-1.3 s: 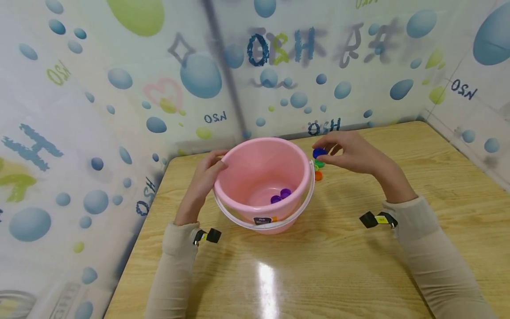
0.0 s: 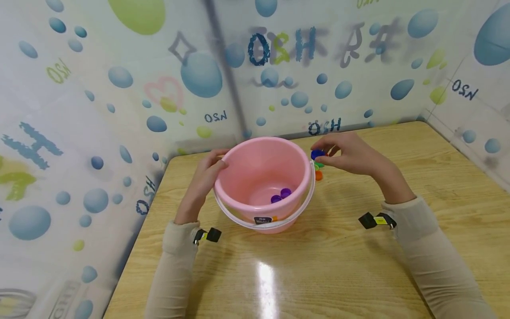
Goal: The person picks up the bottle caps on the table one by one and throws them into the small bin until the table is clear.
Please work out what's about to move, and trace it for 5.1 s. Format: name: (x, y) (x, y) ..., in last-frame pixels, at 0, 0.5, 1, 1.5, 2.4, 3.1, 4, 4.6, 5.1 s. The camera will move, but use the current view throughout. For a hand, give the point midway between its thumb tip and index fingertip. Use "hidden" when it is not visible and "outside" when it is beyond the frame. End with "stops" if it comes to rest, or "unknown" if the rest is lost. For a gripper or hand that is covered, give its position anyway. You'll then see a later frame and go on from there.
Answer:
blue bottle cap: (317, 154) (316, 154) (317, 153) (318, 151) (310, 154) (298, 149) (290, 143) (277, 146) (270, 151)
right hand: (311, 157) (310, 157) (311, 157) (312, 154) (304, 159) (290, 152) (283, 148) (269, 151) (262, 156)

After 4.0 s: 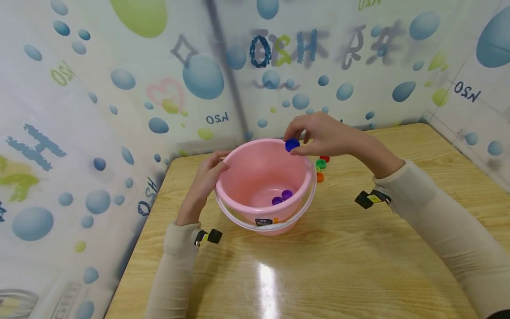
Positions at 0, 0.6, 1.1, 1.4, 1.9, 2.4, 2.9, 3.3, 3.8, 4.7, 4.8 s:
blue bottle cap: (292, 144) (278, 148) (272, 153) (271, 155) (271, 156) (270, 155) stops
right hand: (284, 149) (270, 153) (264, 158) (262, 160) stops

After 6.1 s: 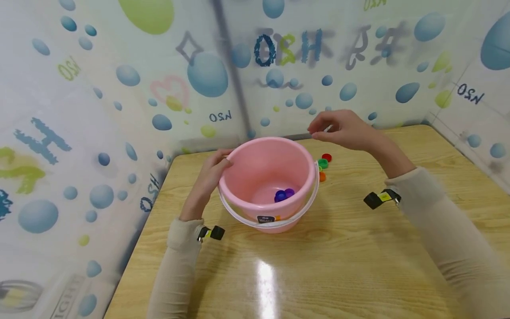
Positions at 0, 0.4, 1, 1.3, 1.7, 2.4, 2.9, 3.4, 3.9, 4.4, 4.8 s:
right hand: (307, 136) (317, 145) (318, 155) (316, 160) (317, 166) (316, 173) stops

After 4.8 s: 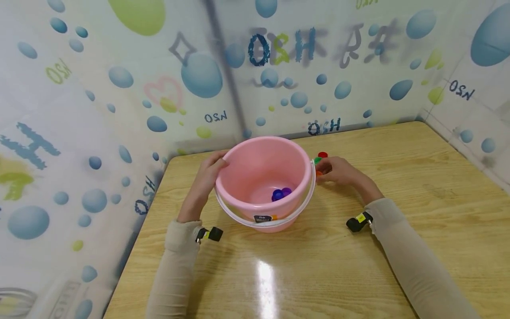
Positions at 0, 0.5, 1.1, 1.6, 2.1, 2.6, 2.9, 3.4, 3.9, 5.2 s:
orange bottle cap: (319, 173) (320, 171) (320, 168) (320, 164) (320, 162) (321, 159) (321, 157) (322, 154) stops
right hand: (311, 175) (312, 174) (313, 170) (313, 166) (312, 164) (314, 160) (315, 158) (317, 154) stops

